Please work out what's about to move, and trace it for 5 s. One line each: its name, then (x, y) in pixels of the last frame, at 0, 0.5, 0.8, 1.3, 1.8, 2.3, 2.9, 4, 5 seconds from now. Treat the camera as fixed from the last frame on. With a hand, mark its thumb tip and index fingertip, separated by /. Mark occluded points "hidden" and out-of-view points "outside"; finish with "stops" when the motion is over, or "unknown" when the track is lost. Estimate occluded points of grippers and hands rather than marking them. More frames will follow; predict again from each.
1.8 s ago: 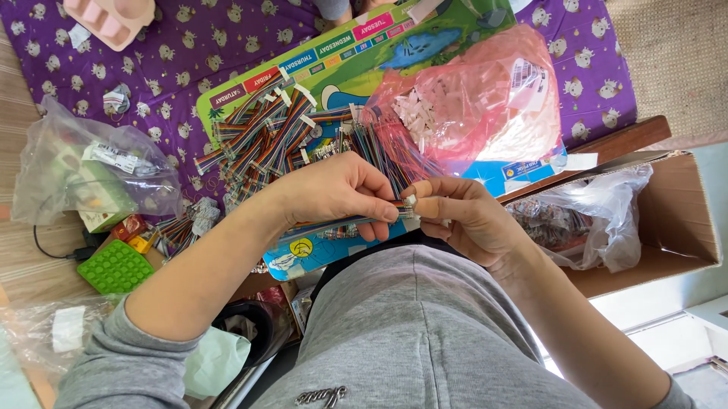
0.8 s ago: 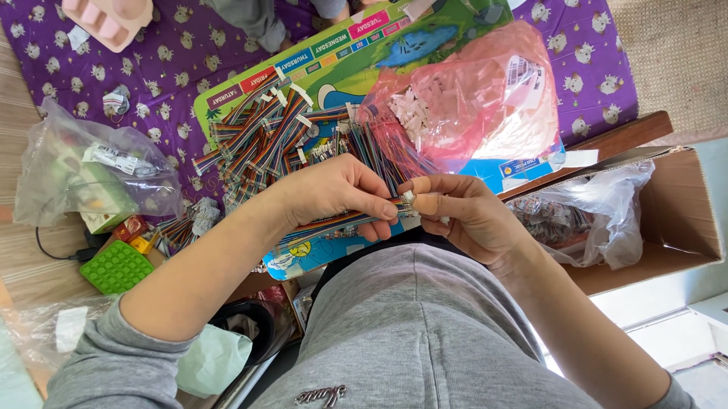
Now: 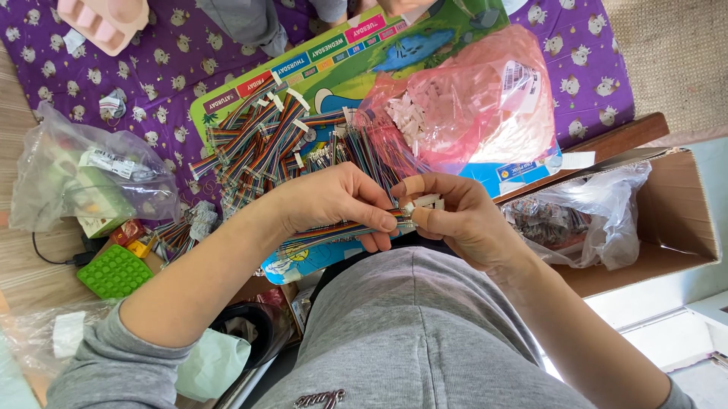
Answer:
multicoloured ribbon cable with white connector: (341, 231) (345, 228) (346, 229) (347, 230) (357, 242) (393, 200) (397, 198) (393, 207) (340, 230)
small white connector housings: (430, 202) (436, 216) (440, 224) (433, 221) (425, 218) (417, 215) (414, 221) hidden (438, 233)
left hand: (395, 234)/(400, 232) (399, 222)/(401, 220) (400, 219)/(401, 216) (397, 207)/(401, 205) (402, 219)/(405, 220) (397, 202)/(401, 215) (398, 200)/(407, 213) (397, 208)/(403, 220) (388, 226)/(392, 233)
right hand: (408, 217)/(399, 196) (416, 201)/(411, 203) (417, 197)/(407, 202) (409, 195)/(400, 191) (403, 191)/(397, 191) (409, 183)/(398, 188) (414, 185)/(399, 182) (407, 207)/(402, 202) (414, 216)/(403, 202)

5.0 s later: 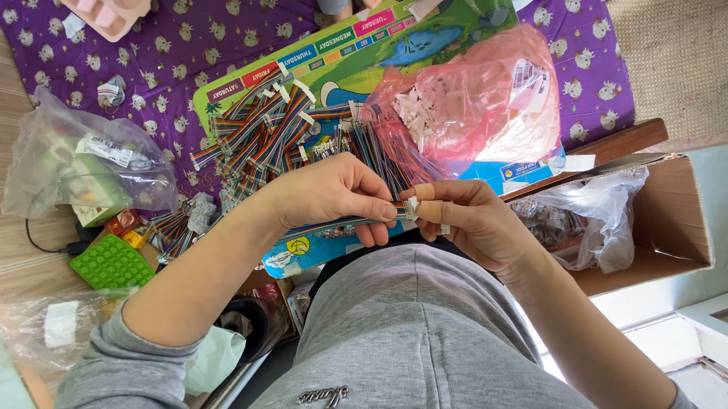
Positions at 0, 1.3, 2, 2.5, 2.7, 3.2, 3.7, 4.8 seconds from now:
multicoloured ribbon cable with white connector: (347, 223) (347, 226) (341, 230) (347, 225) (346, 226) (342, 241) stops
small white connector housings: (445, 228) (442, 232) (441, 233) (446, 232) (444, 233) (452, 238) stops
left hand: (396, 220)/(399, 227) (394, 226)/(401, 229) (391, 225)/(398, 231) (403, 217)/(405, 217) (401, 217)/(406, 217) (399, 239)/(401, 241) stops
right hand: (421, 211)/(410, 197) (413, 212)/(406, 200) (410, 213)/(401, 201) (418, 204)/(409, 201) (419, 205)/(410, 203) (422, 216)/(410, 194) (426, 225)/(419, 210) (423, 224)/(416, 209)

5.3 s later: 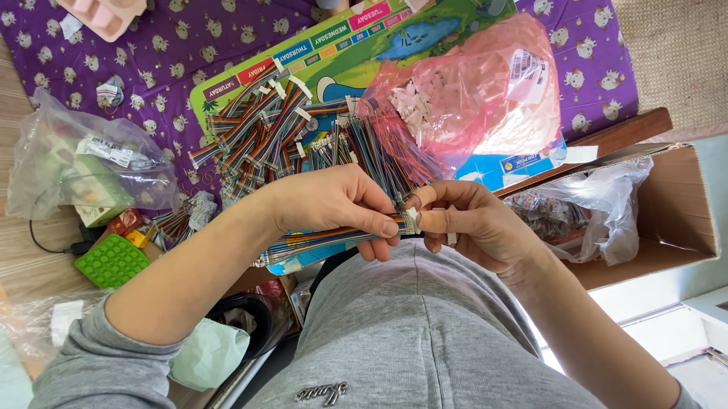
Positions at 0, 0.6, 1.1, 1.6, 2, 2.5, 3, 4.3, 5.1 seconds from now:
multicoloured ribbon cable with white connector: (341, 235) (340, 238) (368, 237) (397, 198) (396, 195) (400, 185) (389, 207) (352, 220) (385, 209)
small white connector housings: (452, 239) (448, 239) hidden hidden hidden (443, 205) (456, 220) (464, 220) (458, 224)
left hand: (395, 235)/(401, 241) (396, 240)/(400, 244) (415, 205)/(420, 203) (415, 203)/(420, 211) (407, 198)/(412, 199) (399, 191)/(407, 192) (413, 215)/(416, 216) (400, 218)/(403, 221) (394, 218)/(399, 225)
right hand: (422, 221)/(415, 207) (420, 221)/(414, 210) (412, 188)/(403, 181) (408, 174)/(401, 182) (403, 171)/(402, 202) (441, 176)/(406, 172) (421, 207)/(415, 200) (425, 208)/(419, 199) (419, 211)/(413, 202)

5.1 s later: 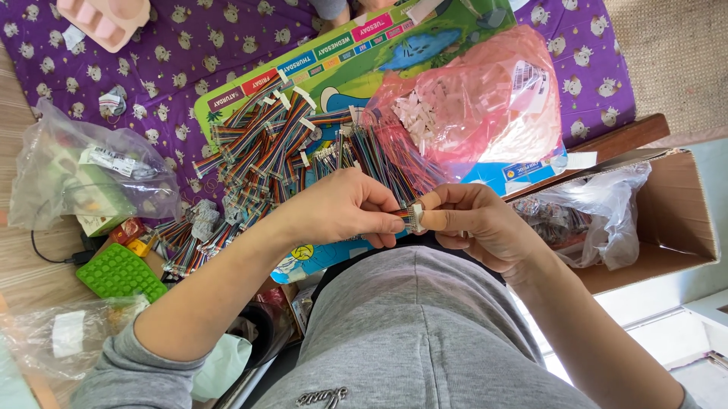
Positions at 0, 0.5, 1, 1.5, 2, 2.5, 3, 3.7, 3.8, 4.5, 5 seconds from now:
multicoloured ribbon cable with white connector: (392, 219) (394, 206) (397, 210) (377, 201) (292, 125) (288, 129) stops
multicoloured ribbon cable with white connector: hidden hidden hidden hidden hidden hidden hidden (376, 175) (373, 174) (365, 151) (409, 139)
small white connector housings: (464, 234) (453, 222) (441, 210) (427, 205) hidden hidden hidden hidden hidden hidden hidden
left hand: (402, 229)/(406, 235) (401, 217)/(405, 229) (397, 216)/(397, 235) (382, 205)/(377, 222) (317, 123)/(312, 106) (382, 211)/(370, 217) (384, 204)/(378, 205) (385, 207)/(375, 211) (381, 209)/(375, 210) (404, 188)/(412, 182) (256, 141)/(264, 153)
right hand: (425, 221)/(419, 212) (409, 209)/(412, 202) (409, 218)/(411, 211) (394, 203)/(397, 200) (423, 155)/(421, 163) (401, 194)/(397, 202) (394, 201)/(395, 213) (392, 202)/(392, 206) (380, 194)/(389, 219) (395, 205)/(393, 207) (418, 180)/(414, 186)

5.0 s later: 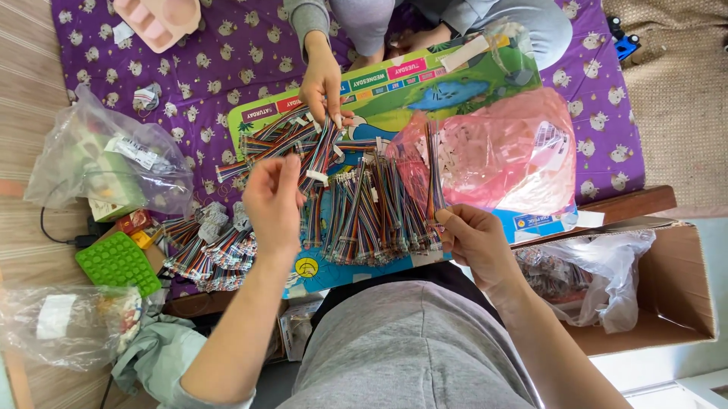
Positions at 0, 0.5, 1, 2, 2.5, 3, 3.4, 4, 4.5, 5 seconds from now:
multicoloured ribbon cable with white connector: (435, 176) (373, 163) (417, 222) (396, 280) (399, 280) (397, 279) (394, 278) (394, 267) (415, 245) (387, 270)
left hand: (293, 157)/(297, 169) (381, 194)/(383, 198) (420, 202)/(417, 187) (426, 229)/(433, 239) (429, 234)/(435, 243) (434, 231)/(434, 242) (426, 222)/(427, 236) (425, 224)/(432, 225) (424, 214)/(425, 226) (427, 225)/(425, 238)
right hand: (438, 217)/(433, 221) (419, 213)/(408, 206) (435, 225)/(433, 231) (453, 219)/(455, 234) (451, 224)/(458, 238) (451, 224)/(462, 237) (449, 220)/(462, 232) (454, 218)/(462, 230) (451, 222)/(461, 236) (448, 223)/(456, 234)

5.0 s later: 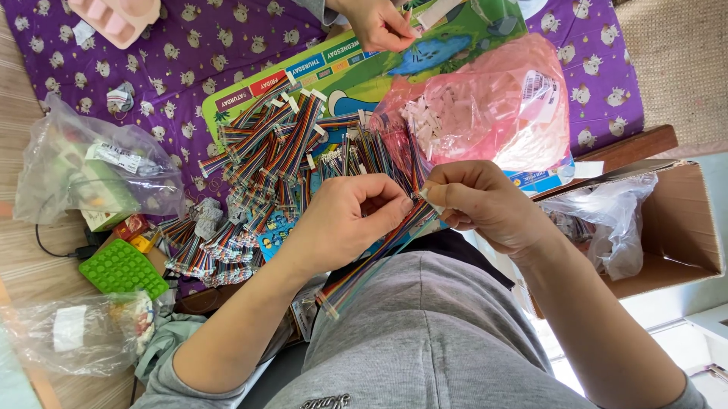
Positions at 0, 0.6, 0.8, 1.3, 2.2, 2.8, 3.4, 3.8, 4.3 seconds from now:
multicoloured ribbon cable with white connector: (373, 252) (380, 268) (412, 241) (402, 228) (412, 222) (394, 232) (436, 204) (429, 210) (416, 209)
small white connector housings: hidden hidden hidden (470, 205) (485, 215) (488, 197) (533, 176) (525, 183) (500, 194)
left hand: (407, 202)/(407, 216) (406, 221)/(402, 239) (392, 220)/(386, 236) (429, 217)/(434, 215) (416, 205)/(416, 214) (402, 212)/(402, 228) (370, 239)/(383, 235) (384, 236)/(387, 226) (394, 228)/(393, 232)
right hand: (433, 196)/(442, 207) (433, 207)/(440, 219) (459, 192)/(467, 206) (446, 190)/(452, 205) (445, 188)/(445, 205) (460, 172)/(457, 186) (506, 150)/(531, 163) (496, 154)/(505, 163) (483, 146)/(490, 190)

